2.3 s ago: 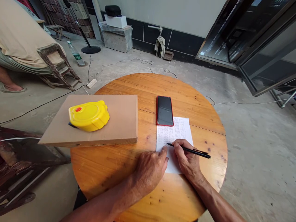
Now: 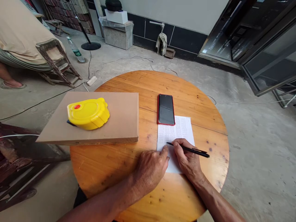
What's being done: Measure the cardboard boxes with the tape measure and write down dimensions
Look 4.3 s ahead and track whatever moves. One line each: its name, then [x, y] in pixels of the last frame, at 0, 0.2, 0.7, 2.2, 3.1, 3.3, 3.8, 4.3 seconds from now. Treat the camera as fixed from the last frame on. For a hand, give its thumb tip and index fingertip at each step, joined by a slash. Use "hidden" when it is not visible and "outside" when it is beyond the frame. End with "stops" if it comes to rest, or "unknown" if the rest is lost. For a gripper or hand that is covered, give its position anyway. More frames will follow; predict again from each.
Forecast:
black pen: [188, 149] [188, 150] [188, 150] [192, 149] [191, 148] [191, 149] [191, 149] [197, 149]
right hand: [175, 143]/[173, 146] [175, 143]/[172, 146] [176, 144]/[172, 147] [179, 142]/[176, 147] [178, 142]/[175, 146] [178, 142]/[175, 146] [178, 142]/[175, 147] [184, 140]/[183, 136]

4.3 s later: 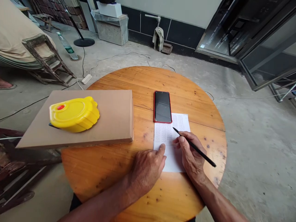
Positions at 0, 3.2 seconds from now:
left hand: [162, 157]/[164, 146] outside/[6, 122]
right hand: [181, 138]/[179, 134] outside/[80, 196]

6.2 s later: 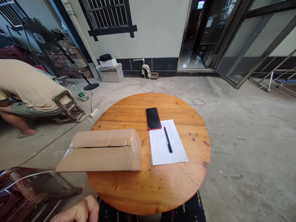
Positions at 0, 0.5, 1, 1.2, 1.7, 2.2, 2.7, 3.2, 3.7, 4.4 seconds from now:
yellow tape measure: hidden hidden [137, 138] [143, 131] [142, 133] [144, 134] [147, 190] [151, 186] [155, 182] [142, 137]

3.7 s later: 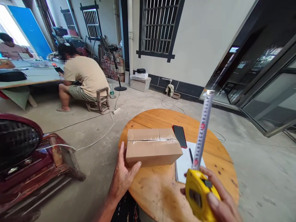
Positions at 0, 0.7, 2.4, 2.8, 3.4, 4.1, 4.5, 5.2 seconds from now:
black pen: [191, 158] [191, 158] [191, 158] [191, 158] [191, 158] [193, 162] [195, 166] [237, 174]
yellow tape measure: [201, 194] [187, 151] outside [159, 214] [146, 139] [150, 129] stops
brown cardboard box: [153, 148] [151, 149] [156, 143] stops
left hand: [138, 160]/[122, 143] [131, 156]/[124, 142] [118, 157]/[118, 149] [135, 174]/[135, 163] [144, 162]/[139, 145] [180, 185]/[190, 174] [190, 184]/[193, 186] [187, 177]/[190, 179]
right hand: [203, 186]/[195, 168] [192, 142]/[185, 139] unknown

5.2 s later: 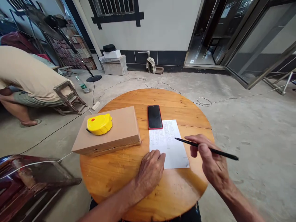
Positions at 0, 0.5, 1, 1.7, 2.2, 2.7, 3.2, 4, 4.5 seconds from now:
black pen: [206, 149] [181, 147] [178, 146] [177, 146] [177, 147] [179, 146] [177, 146] [178, 146] [180, 145]
left hand: [160, 161]/[164, 162] [162, 155]/[164, 153] [163, 156]/[164, 149] [162, 156]/[164, 149] [162, 156]/[164, 151] [163, 156]/[164, 148] stops
right hand: [198, 142]/[186, 140] [168, 142]/[166, 143] [165, 142]/[164, 145] [164, 142]/[163, 145] [164, 143]/[163, 146] [166, 142]/[164, 145] [165, 142]/[163, 144] [165, 142]/[164, 146] [167, 141]/[166, 144]

